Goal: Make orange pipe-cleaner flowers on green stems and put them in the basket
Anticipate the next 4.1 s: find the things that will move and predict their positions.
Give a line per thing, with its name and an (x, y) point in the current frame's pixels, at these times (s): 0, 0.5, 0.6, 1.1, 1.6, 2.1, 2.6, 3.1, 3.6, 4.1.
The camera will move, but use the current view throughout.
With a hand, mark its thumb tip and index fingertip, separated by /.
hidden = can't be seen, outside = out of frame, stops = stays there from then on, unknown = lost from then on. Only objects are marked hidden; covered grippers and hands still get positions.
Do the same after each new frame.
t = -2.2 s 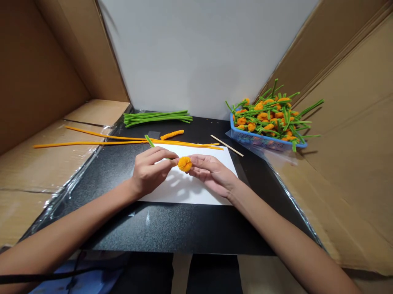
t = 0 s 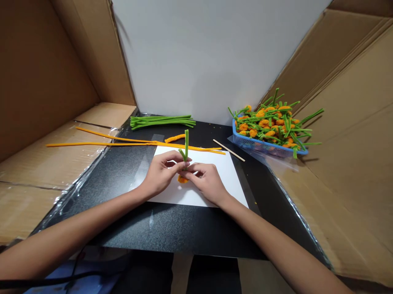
orange pipe-cleaner flower with green stem: (185, 166) (189, 160) (192, 157) (195, 166) (196, 160) (196, 161) (196, 161) (192, 159) (194, 162) (194, 163)
left hand: (191, 163)/(188, 165) (194, 163)/(189, 157) (193, 163)/(191, 157) (193, 168)/(190, 161) (189, 163)/(192, 159) (191, 160)/(190, 157) (191, 164)/(187, 164) (189, 160)/(187, 158) (195, 167)/(190, 167) (193, 169)/(191, 167)
right hand: (180, 173)/(178, 176) (190, 162)/(189, 163) (192, 161)/(192, 161) (187, 164)/(187, 167) (190, 159)/(192, 163) (191, 161)/(191, 162) (190, 160)/(191, 162) (193, 158)/(192, 159) (195, 159)/(198, 158) (195, 164)/(195, 156)

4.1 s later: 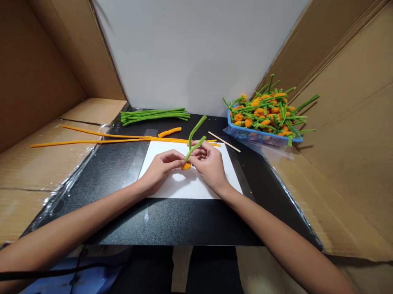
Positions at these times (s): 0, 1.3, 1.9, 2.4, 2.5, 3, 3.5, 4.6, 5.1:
orange pipe-cleaner flower with green stem: (188, 156) (186, 156) (184, 156) (186, 157) (185, 158) (182, 157) (179, 158) (183, 159) (184, 158)
left hand: (187, 162)/(185, 161) (185, 160)/(184, 155) (185, 159)/(183, 154) (186, 159)/(183, 154) (186, 160)/(183, 155) (183, 156)/(179, 157) (180, 157)/(179, 150) (188, 163)/(185, 158) (186, 161)/(182, 158)
right hand: (189, 157)/(189, 149) (183, 159)/(182, 163) (184, 155)/(183, 155) (188, 154)/(185, 152) (187, 156)/(183, 157) (184, 158)/(179, 158) (183, 159)/(178, 158) (186, 159)/(184, 163) (188, 159)/(183, 163)

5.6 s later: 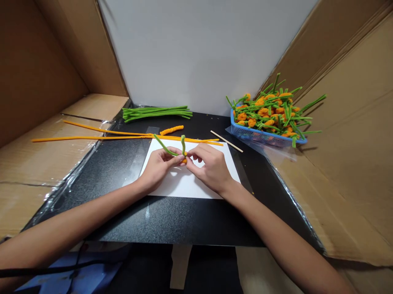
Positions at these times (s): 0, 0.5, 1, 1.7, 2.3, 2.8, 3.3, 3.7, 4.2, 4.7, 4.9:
left hand: (187, 157)/(184, 156) (185, 158)/(186, 157) (189, 157)/(184, 154) (188, 155)/(183, 155) (184, 165)/(190, 164) (178, 167)/(189, 173) (179, 159)/(181, 160) (181, 163)/(188, 163) (181, 164)/(183, 165) (184, 157)/(179, 158) (185, 159)/(180, 159)
right hand: (188, 157)/(187, 161) (188, 157)/(193, 163) (185, 153)/(186, 153) (184, 150)/(182, 149) (186, 154)/(186, 156) (187, 157)/(186, 160) (186, 155)/(184, 157) (186, 157)/(186, 156) (185, 158)/(185, 157) (181, 161)/(180, 155) (186, 154)/(183, 152)

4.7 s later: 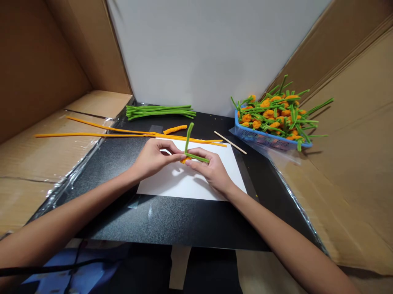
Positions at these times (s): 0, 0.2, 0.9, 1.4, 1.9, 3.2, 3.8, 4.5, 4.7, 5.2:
left hand: (188, 157)/(182, 158) (189, 159)/(184, 159) (188, 159)/(184, 158) (189, 161)/(188, 159) (191, 161)/(187, 159) (190, 158)/(189, 146) (191, 161)/(187, 153) (187, 156)/(188, 155) (187, 155)/(188, 155) (188, 160)/(187, 163)
right hand: (185, 161)/(184, 155) (190, 154)/(187, 152) (190, 156)/(191, 151) (192, 153)/(196, 154) (189, 156)/(195, 158) (192, 153)/(193, 153) (190, 154)/(189, 153) (190, 152)/(192, 152) (189, 155)/(189, 154) (195, 161)/(183, 158)

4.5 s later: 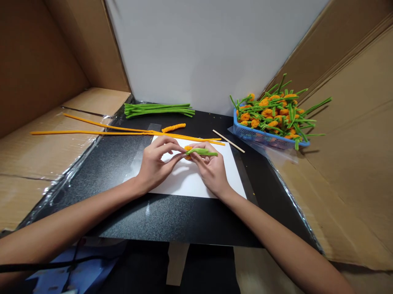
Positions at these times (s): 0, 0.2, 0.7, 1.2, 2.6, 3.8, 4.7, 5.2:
left hand: (186, 154)/(186, 153) (185, 153)/(187, 153) (187, 158)/(185, 161) (182, 157)/(180, 158) (189, 154)/(184, 151) (187, 154)/(183, 148) (189, 161)/(187, 163) (190, 156)/(184, 154)
right hand: (188, 150)/(190, 150) (187, 153)/(187, 152) (193, 160)/(181, 156) (191, 158)/(181, 159) (192, 153)/(184, 151) (189, 153)/(186, 154) (187, 152)/(193, 163) (189, 152)/(191, 156)

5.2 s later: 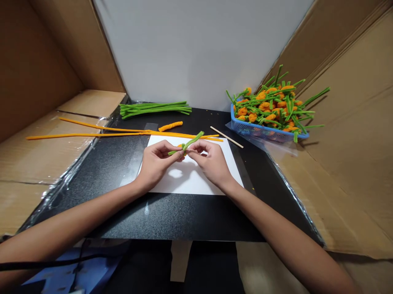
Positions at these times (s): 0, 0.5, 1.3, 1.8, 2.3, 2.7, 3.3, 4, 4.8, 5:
orange pipe-cleaner flower with green stem: (185, 148) (184, 148) (189, 149) (185, 154) (186, 153) (183, 154) (185, 152) (180, 155) (184, 148) (183, 151)
left hand: (187, 153)/(180, 152) (188, 153)/(182, 148) (182, 153)/(188, 148) (184, 163)/(185, 161) (186, 160)/(180, 160) (185, 158)/(179, 159) (183, 153)/(181, 157) (178, 154)/(179, 159) (185, 147)/(182, 149) (185, 149)/(183, 153)
right hand: (186, 150)/(188, 154) (184, 147)/(185, 144) (187, 146)/(186, 146) (183, 153)/(184, 157) (182, 153)/(183, 153) (182, 155)/(183, 152) (183, 149)/(185, 153) (185, 156)/(176, 159) (183, 150)/(182, 150) (184, 153)/(180, 154)

